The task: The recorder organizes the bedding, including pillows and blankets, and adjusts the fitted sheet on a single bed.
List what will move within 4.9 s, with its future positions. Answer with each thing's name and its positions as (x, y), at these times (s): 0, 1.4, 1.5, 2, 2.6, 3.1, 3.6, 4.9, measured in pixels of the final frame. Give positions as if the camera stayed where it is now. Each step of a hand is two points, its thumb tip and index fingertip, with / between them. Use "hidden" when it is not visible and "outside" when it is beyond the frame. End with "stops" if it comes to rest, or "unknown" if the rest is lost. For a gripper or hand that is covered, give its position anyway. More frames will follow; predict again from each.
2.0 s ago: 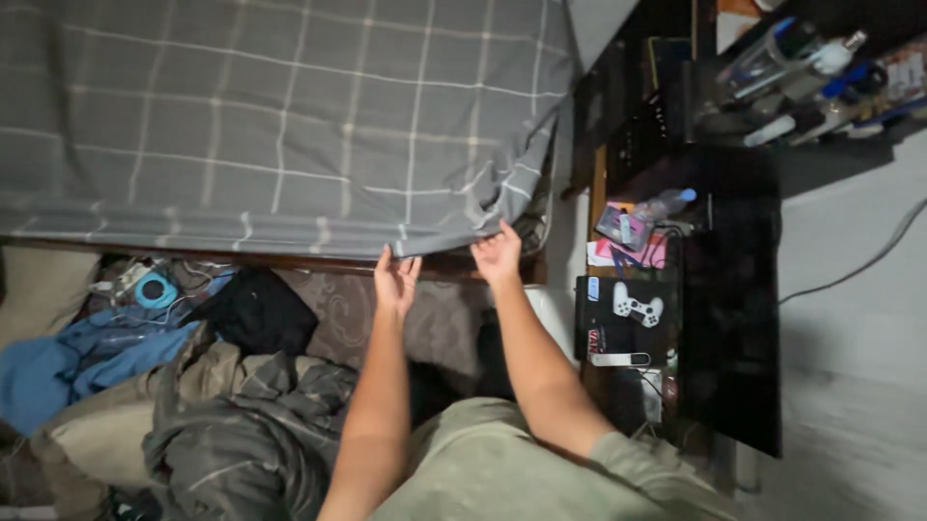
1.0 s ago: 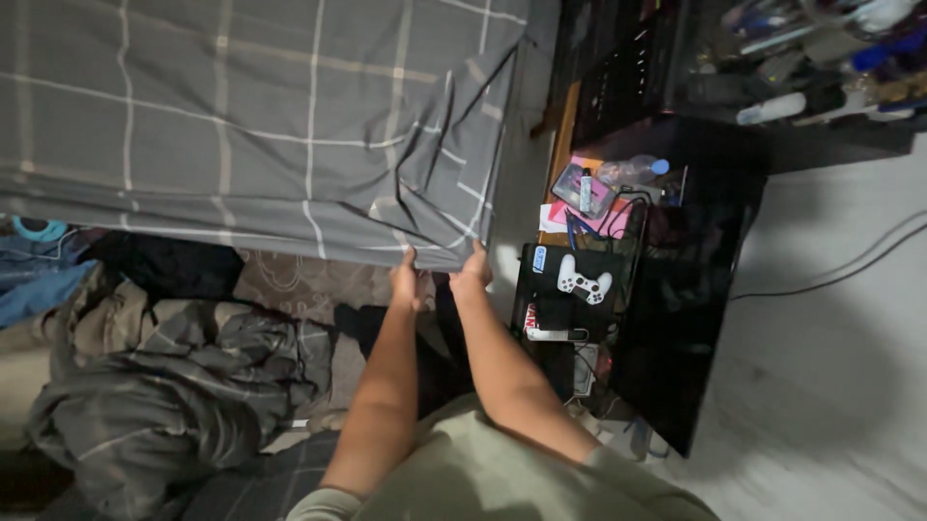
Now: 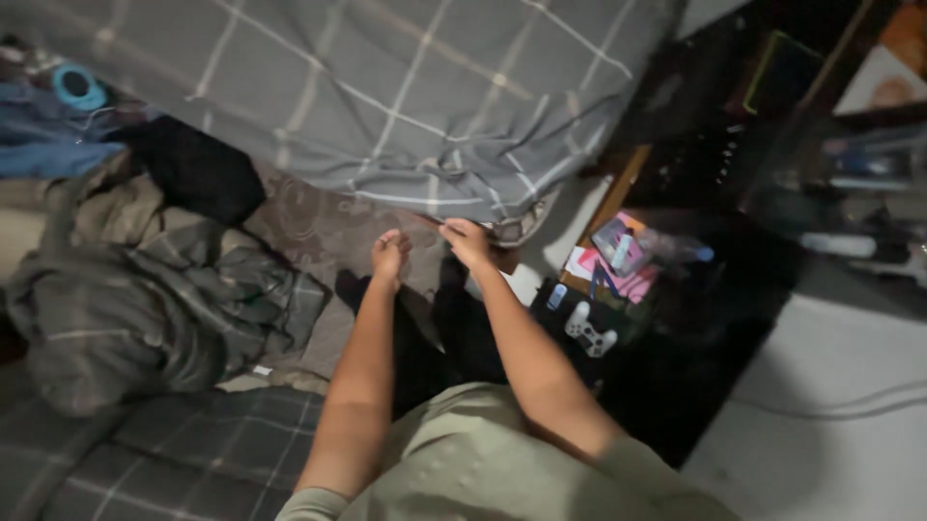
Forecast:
gray plaid fitted sheet: (391, 94) (391, 94) (391, 94) (297, 4) outside outside outside outside
single mattress: (391, 101) (391, 101) (391, 101) (391, 101) outside outside outside outside
left hand: (398, 230)/(398, 229) (106, 87)/(119, 88) (121, 76)/(135, 79) (157, 45)/(163, 66) (155, 16)/(178, 60) (146, 35)/(164, 64) outside/(111, 0) (295, 123)/(310, 109)
right hand: (443, 226)/(444, 225) (220, 100)/(232, 115) (255, 106)/(257, 116) (274, 112)/(283, 124) (207, 53)/(222, 92) (182, 45)/(209, 77) outside/(163, 4) (363, 159)/(362, 172)

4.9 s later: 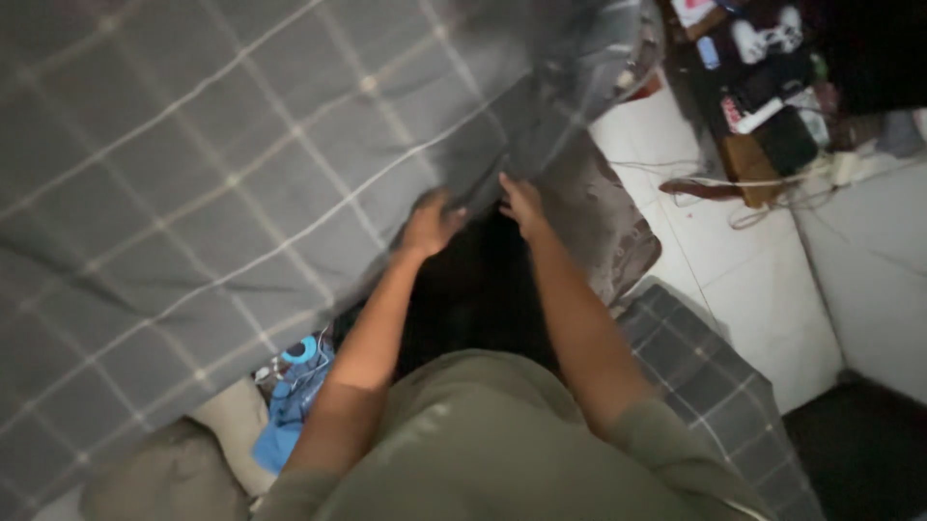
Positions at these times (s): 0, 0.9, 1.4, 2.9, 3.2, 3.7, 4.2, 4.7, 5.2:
gray plaid fitted sheet: (253, 181) outside outside outside outside outside (37, 206) stops
single mattress: (253, 181) (387, 15) outside outside outside (443, 17) (37, 206) stops
left hand: (464, 212)/(450, 194) (607, 67)/(623, 40) (620, 45)/(637, 1) (638, 92)/(628, 53) (630, 95)/(623, 60) (630, 95)/(629, 58) (609, 129)/(614, 85) (519, 163)/(497, 124) (380, 350)/(332, 347)
right hand: (503, 175)/(503, 185) (606, 70)/(612, 69) (608, 41)/(646, 43) (653, 76)/(652, 78) (649, 79)/(648, 88) (643, 86)/(637, 91) (623, 100)/(636, 62) (521, 151)/(501, 99) (379, 329)/(327, 318)

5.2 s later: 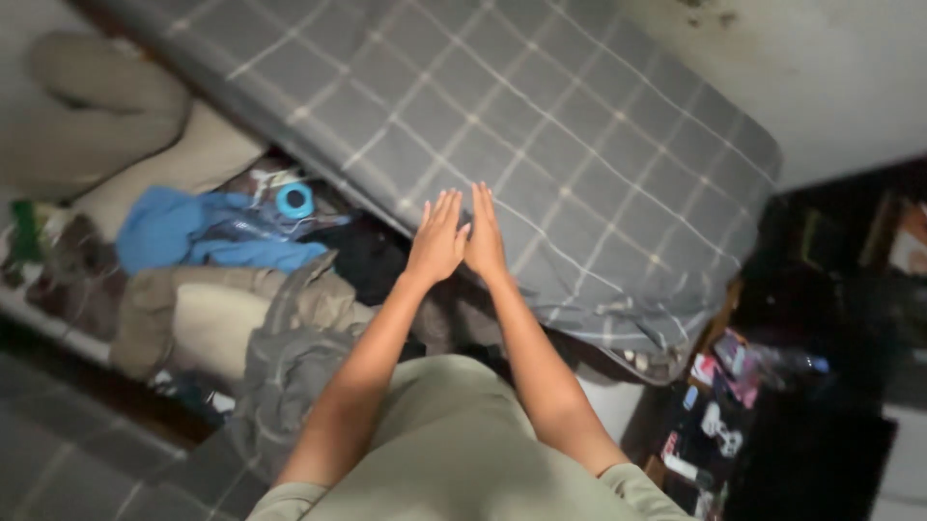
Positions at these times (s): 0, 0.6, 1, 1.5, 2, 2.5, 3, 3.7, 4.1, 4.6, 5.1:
gray plaid fitted sheet: (521, 159) (521, 159) (521, 159) (521, 159) (521, 159) (521, 159) (521, 159) (521, 159) (521, 159) outside (225, 3)
single mattress: (521, 159) (521, 159) (521, 159) (521, 159) (521, 159) (521, 159) (521, 159) (521, 159) (521, 159) (521, 159) (225, 3)
left hand: (466, 228)/(457, 193) (320, 194)/(288, 170) (277, 140)/(234, 123) (212, 123)/(155, 108) (66, 79)/(1, 59) outside outside outside outside outside (114, 4)/outside
right hand: (469, 226)/(476, 183) (319, 197)/(302, 141) (270, 150)/(247, 91) (222, 133)/(186, 72) (127, 66)/(98, 4) outside outside outside outside (110, 5)/outside (143, 20)/(148, 5)

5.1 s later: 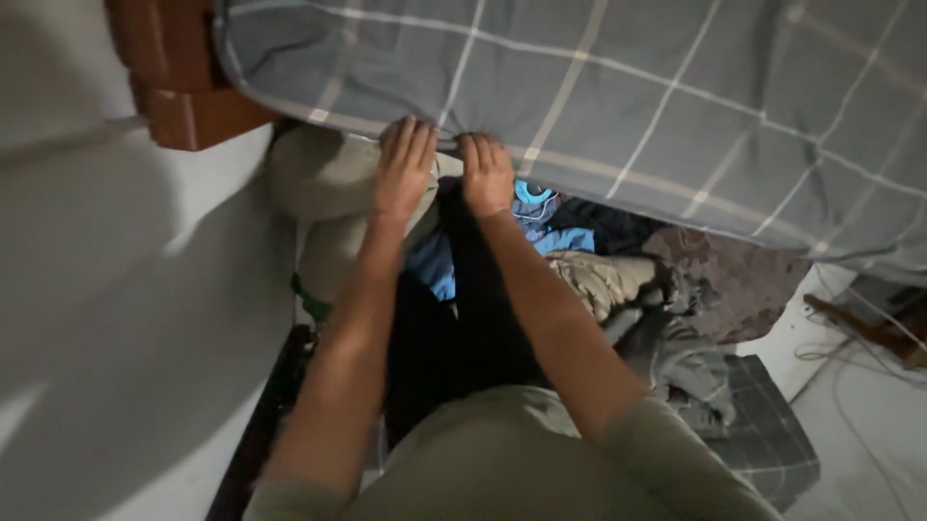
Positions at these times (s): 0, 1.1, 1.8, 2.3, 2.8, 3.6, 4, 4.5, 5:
gray plaid fitted sheet: (608, 109) (623, 116) (596, 128) (617, 175) (643, 205) (731, 273) stops
single mattress: (608, 109) (623, 116) (596, 128) (618, 176) (643, 205) (731, 273) stops
left hand: (428, 156)/(431, 130) (440, 101)/(429, 105) (473, 200)/(462, 201) (468, 249)/(458, 251) (469, 254)/(454, 249) (444, 346)/(429, 341) (461, 417)/(447, 408) outside/(496, 505) outside
right hand: (467, 159)/(466, 136) (455, 123)/(460, 122) (479, 215)/(483, 210) (477, 259)/(482, 257) (469, 259)/(473, 250) (466, 330)/(476, 328) (492, 406)/(511, 412) (538, 489)/(561, 500) (670, 510)/outside

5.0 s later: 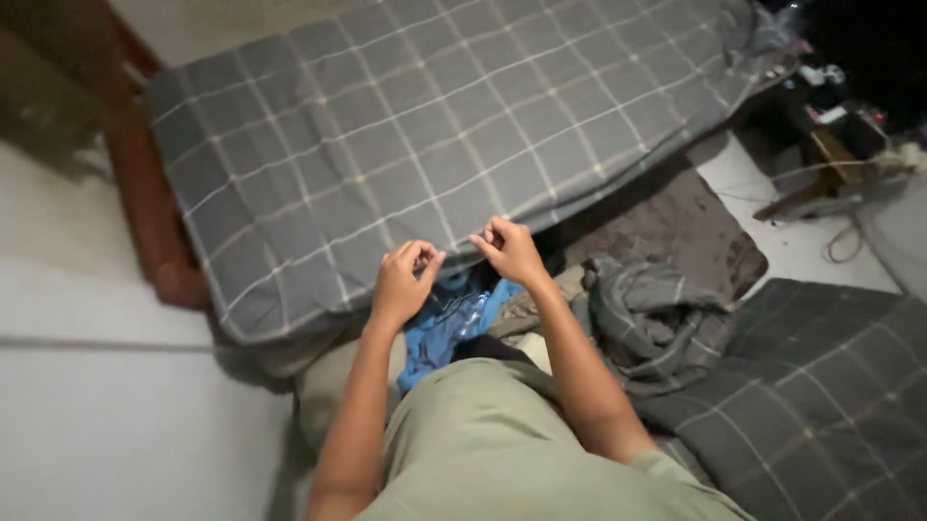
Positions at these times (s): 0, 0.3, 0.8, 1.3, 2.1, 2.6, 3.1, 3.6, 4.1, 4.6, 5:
gray plaid fitted sheet: (435, 152) (435, 152) (435, 152) (435, 152) (435, 152) (435, 152) (435, 152) (435, 152) (659, 18) (680, 6) (709, 2)
left hand: (443, 256)/(434, 256) (530, 207)/(520, 206) (646, 184)/(635, 180) (714, 139)/(705, 135) (811, 30)/(803, 25) (832, 29)/(823, 23) (882, 32)/(879, 12) (840, 40)/(826, 21) (760, 83)/(745, 78) (765, 38)/(732, 44) (826, 40)/(793, 37)
right hand: (472, 238)/(495, 243) (561, 202)/(582, 213) (678, 182)/(700, 182) (736, 171)/(763, 165) (795, 73)/(818, 66) (842, 54)/(865, 49) (913, 34)/outside (913, 26)/outside outside (842, 5)/outside (796, 31)/(786, 38)

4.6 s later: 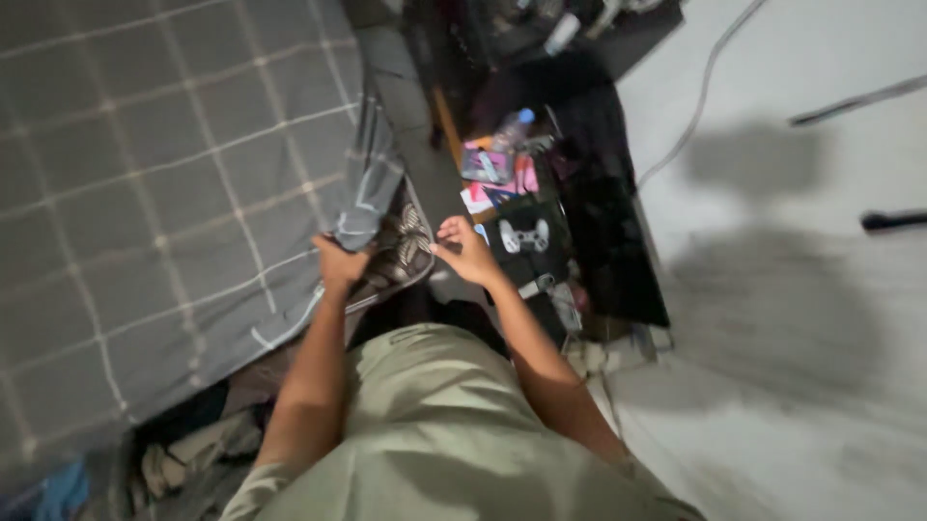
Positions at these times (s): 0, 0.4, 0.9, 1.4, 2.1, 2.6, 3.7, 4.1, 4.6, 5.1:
gray plaid fitted sheet: (174, 203) (165, 237) (138, 252) (154, 268) (168, 272) (182, 273) (253, 277) (269, 268) (280, 274) (296, 279)
single mattress: (181, 203) (181, 203) (181, 203) (181, 203) (181, 203) (181, 203) (181, 203) (181, 203) (181, 203) (296, 279)
left hand: (368, 241)/(330, 234) (419, 283)/(388, 261) (369, 283)/(361, 270) (365, 330)/(358, 324) (364, 316)/(352, 304) (378, 316)/(377, 312) (435, 311)/(415, 288) (447, 320)/(428, 304) (459, 325)/(427, 299) (373, 308)/(371, 312)
right hand: (432, 246)/(444, 226) (402, 247)/(410, 237) (390, 215)/(381, 219) (384, 245)/(383, 241) (390, 270)/(383, 275) (401, 270)/(401, 271) (431, 254)/(426, 254) (437, 259)/(430, 261) (430, 284)/(429, 283) (434, 278)/(425, 279)

